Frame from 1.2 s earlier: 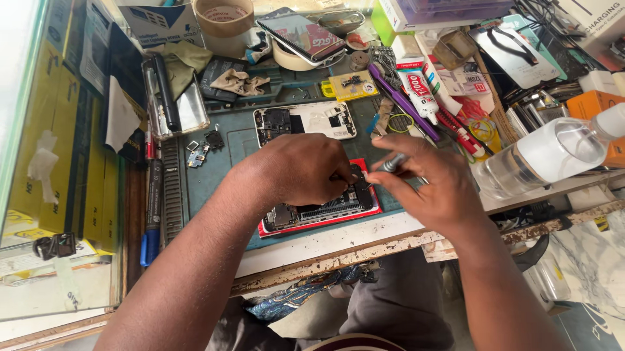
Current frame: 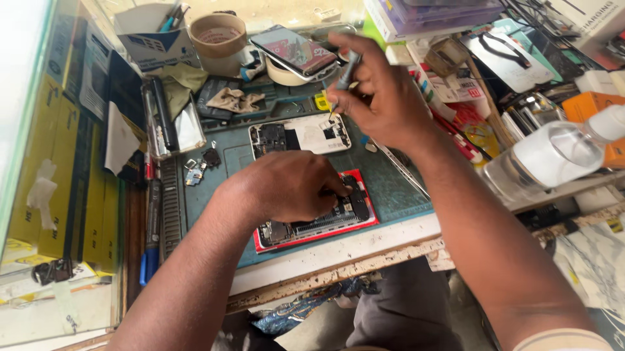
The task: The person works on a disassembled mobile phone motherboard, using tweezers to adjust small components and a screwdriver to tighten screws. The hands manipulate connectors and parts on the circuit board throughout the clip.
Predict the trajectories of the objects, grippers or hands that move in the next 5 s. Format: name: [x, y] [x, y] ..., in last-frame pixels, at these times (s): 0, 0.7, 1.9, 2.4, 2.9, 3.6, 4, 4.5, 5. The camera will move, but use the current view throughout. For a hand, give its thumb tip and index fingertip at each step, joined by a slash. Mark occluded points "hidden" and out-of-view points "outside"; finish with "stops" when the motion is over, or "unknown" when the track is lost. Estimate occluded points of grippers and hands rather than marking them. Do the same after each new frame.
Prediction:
small grey precision screwdriver: [344, 81] [344, 94] [370, 144] stops
left hand: [328, 203]/[344, 202] [327, 199]/[343, 200] [321, 200]/[351, 188] [318, 207]/[350, 196] [318, 206]/[350, 196] [319, 204]/[348, 195] [318, 204]/[346, 197] stops
right hand: [331, 93]/[338, 37] [332, 109]/[334, 58] [364, 158]/[371, 108] [363, 159]/[370, 109] [363, 157]/[372, 107] [362, 159]/[371, 106] stops

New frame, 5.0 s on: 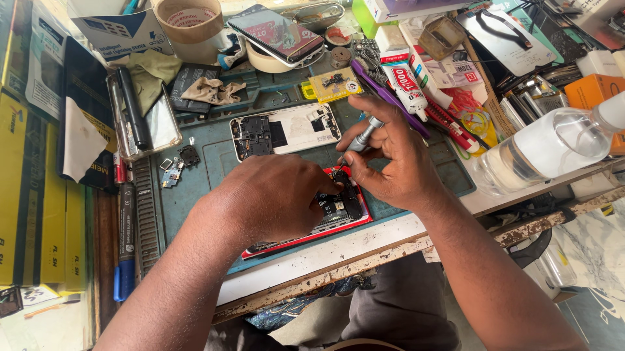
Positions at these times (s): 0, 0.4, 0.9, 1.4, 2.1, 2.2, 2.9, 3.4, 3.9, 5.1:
right hand: [348, 157]/[357, 99] [353, 159]/[351, 108] [342, 151]/[343, 104] [343, 156]/[343, 112] [351, 154]/[345, 111] [341, 153]/[345, 106] [342, 154]/[346, 106] [346, 156]/[345, 106] [343, 155]/[344, 104] [338, 154]/[345, 101]

